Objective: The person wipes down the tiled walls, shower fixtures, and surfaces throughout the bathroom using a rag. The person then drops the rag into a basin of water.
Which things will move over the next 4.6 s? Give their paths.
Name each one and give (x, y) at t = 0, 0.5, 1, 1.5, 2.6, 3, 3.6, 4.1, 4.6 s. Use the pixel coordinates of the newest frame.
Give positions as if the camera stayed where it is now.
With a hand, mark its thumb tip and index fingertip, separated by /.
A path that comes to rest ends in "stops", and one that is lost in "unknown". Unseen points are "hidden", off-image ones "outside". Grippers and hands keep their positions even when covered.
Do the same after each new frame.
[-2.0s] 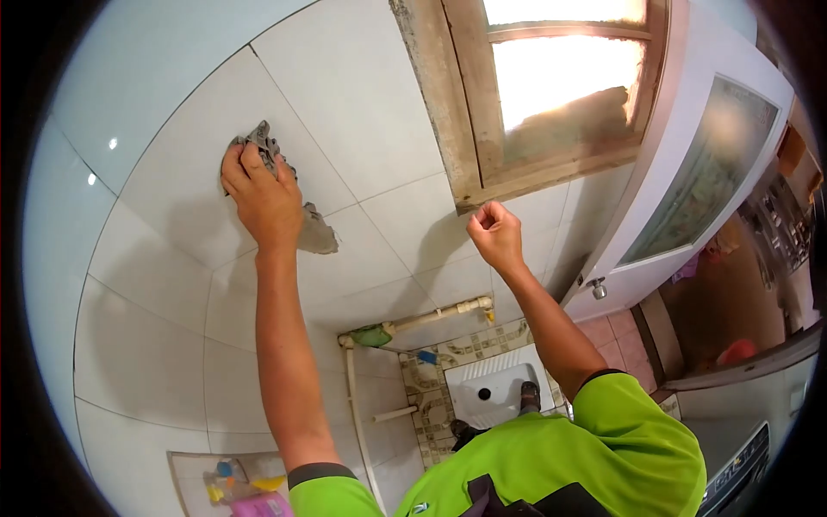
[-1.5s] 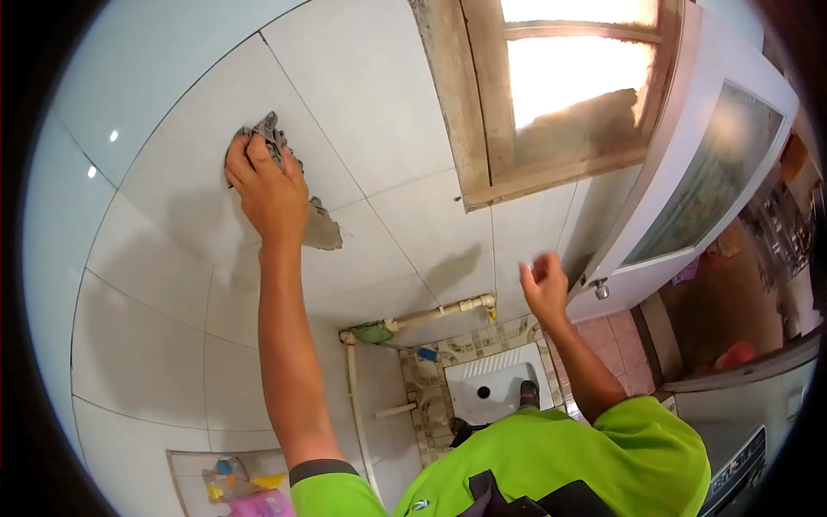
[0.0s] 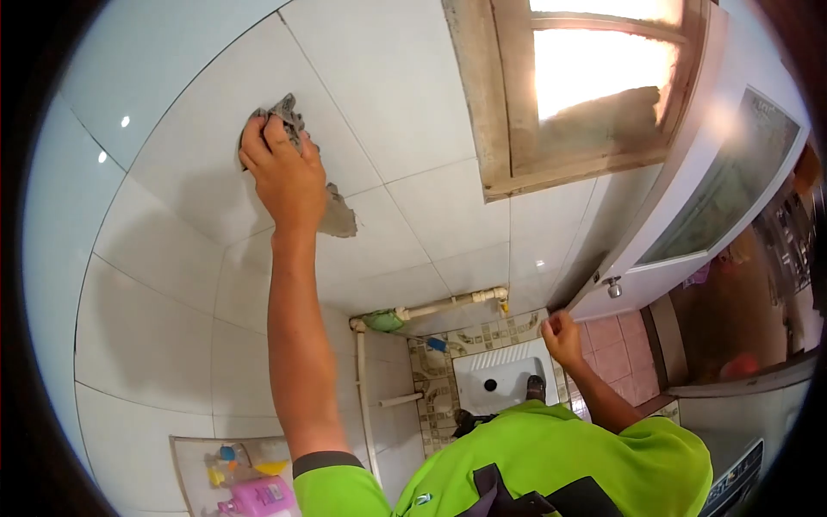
right hand: (547, 323)/(552, 323) (524, 239)/(532, 246) (492, 200)/(500, 206) (489, 196)/(496, 202) (488, 204)/(495, 209) (529, 255)/(539, 259) (468, 224)/(474, 231) (494, 276)/(505, 277) (550, 228)/(555, 235)

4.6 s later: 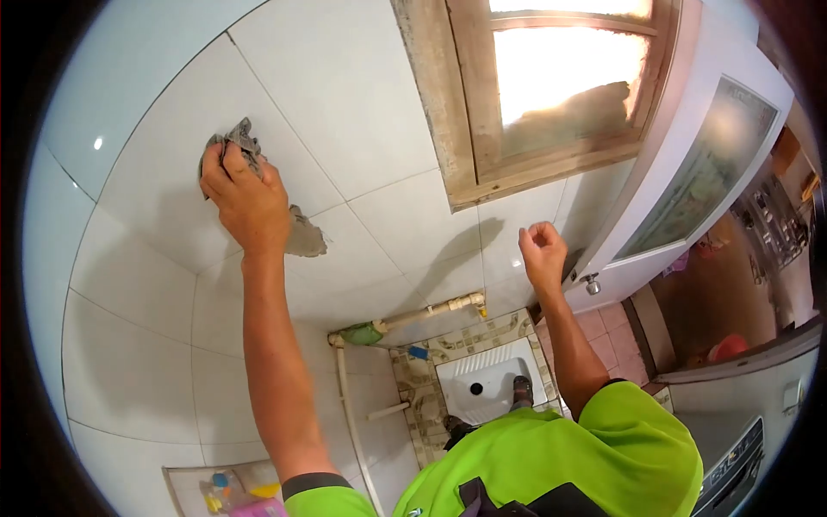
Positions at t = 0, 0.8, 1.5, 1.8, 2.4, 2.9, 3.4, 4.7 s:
right hand: (521, 233)/(526, 239) (500, 196)/(509, 199) (485, 204)/(494, 207) (464, 201)/(473, 205) (460, 198)/(467, 201) (460, 205)/(470, 205) (488, 251)/(499, 254) (548, 326)/(553, 327)

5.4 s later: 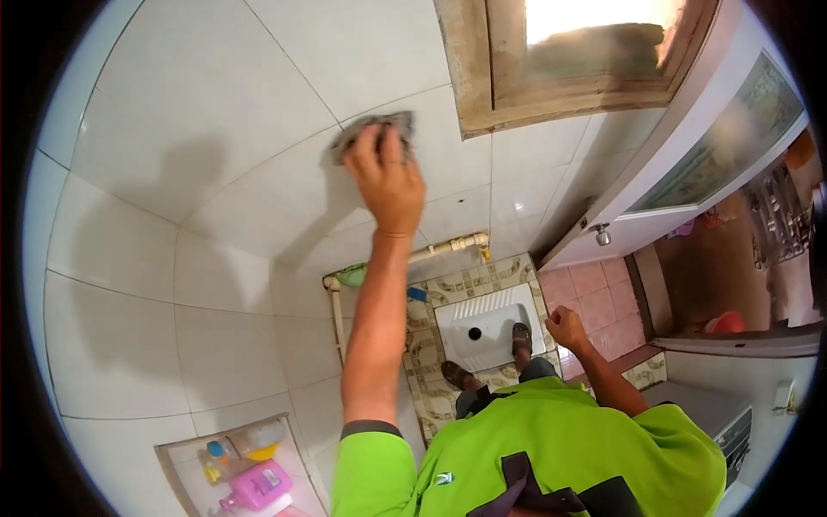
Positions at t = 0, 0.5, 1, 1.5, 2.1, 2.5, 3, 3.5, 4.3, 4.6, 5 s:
gray cleaning rag: (377, 132) (404, 293) (389, 319) (329, 352) (357, 404) (272, 341) (208, 305) (232, 212) (276, 360) (292, 350) (298, 371)
left hand: (409, 150)/(401, 129) (405, 305)/(411, 292) (375, 306)/(371, 297) (310, 335)/(304, 327) (343, 401)/(340, 395) (273, 368)/(255, 350) (188, 303)/(181, 288) (251, 226)/(234, 207) (267, 360)/(257, 344) (283, 353)/(274, 337) (290, 371)/(282, 357)
right hand: (548, 320)/(554, 320) (558, 319)/(563, 320) (527, 313)/(532, 311) (439, 154)/(432, 108) (337, 105)/(327, 64) (288, 333)/(288, 304) (323, 44)/(307, 2) outside outside outside outside

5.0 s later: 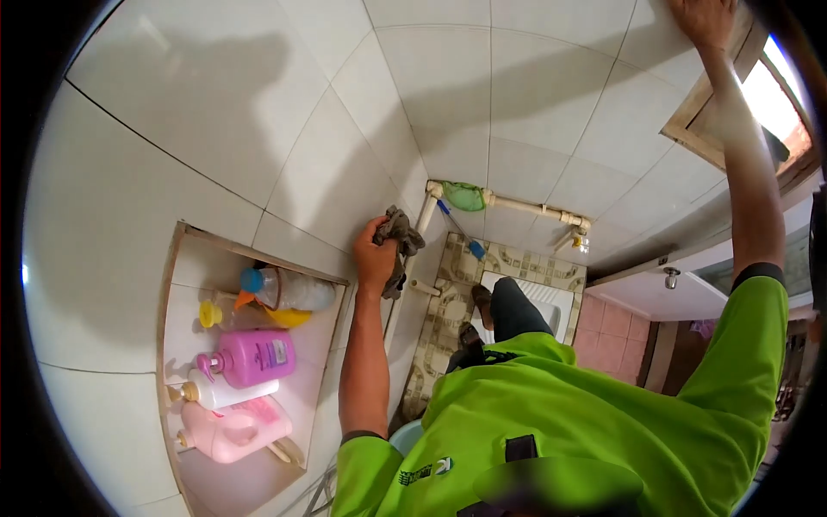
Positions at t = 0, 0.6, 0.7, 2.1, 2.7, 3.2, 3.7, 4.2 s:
gray cleaning rag: (399, 242) (417, 245) (413, 248) (410, 193) (406, 193) (403, 189) (410, 197) (409, 211)
left hand: (392, 237)/(389, 219) (407, 240)/(405, 225) (405, 243)/(403, 227) (402, 192)/(399, 171) (398, 196)/(397, 177) (395, 190)/(393, 170) (402, 197)/(400, 178) (403, 209)/(399, 191)

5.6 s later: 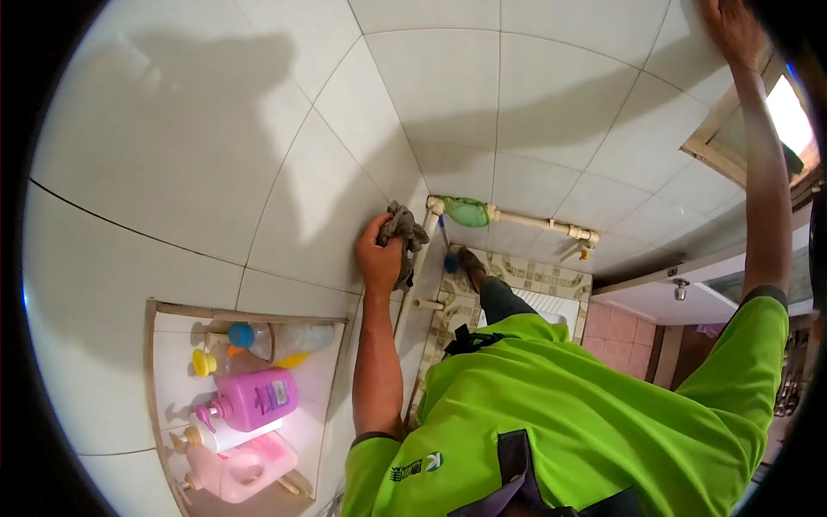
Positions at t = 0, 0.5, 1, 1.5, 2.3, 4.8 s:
gray cleaning rag: (404, 234) (410, 231) (441, 257) (443, 249) (463, 256) hidden
left hand: (396, 233)/(392, 213) (403, 234)/(399, 213) (432, 259)/(430, 239) (437, 250)/(436, 230) (458, 258)/(459, 239) unknown

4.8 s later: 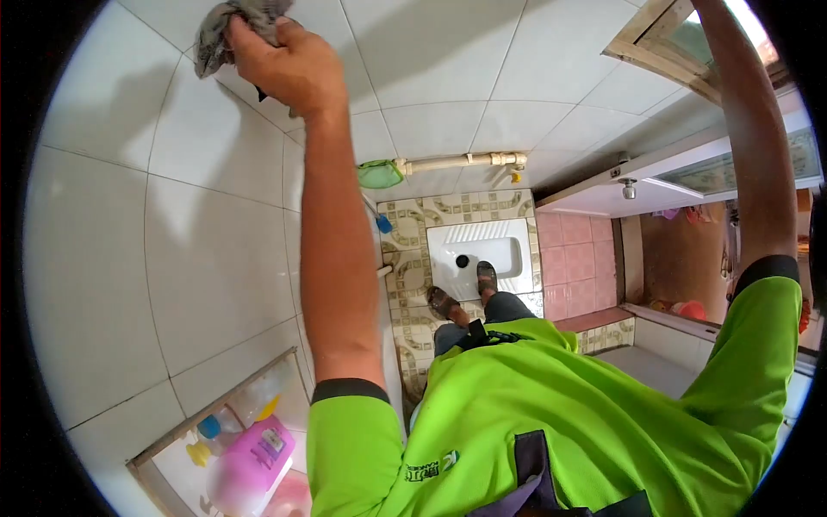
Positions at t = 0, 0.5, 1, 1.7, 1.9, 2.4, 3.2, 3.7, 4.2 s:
gray cleaning rag: hidden hidden (396, 63) hidden outside (611, 157) outside hidden hidden

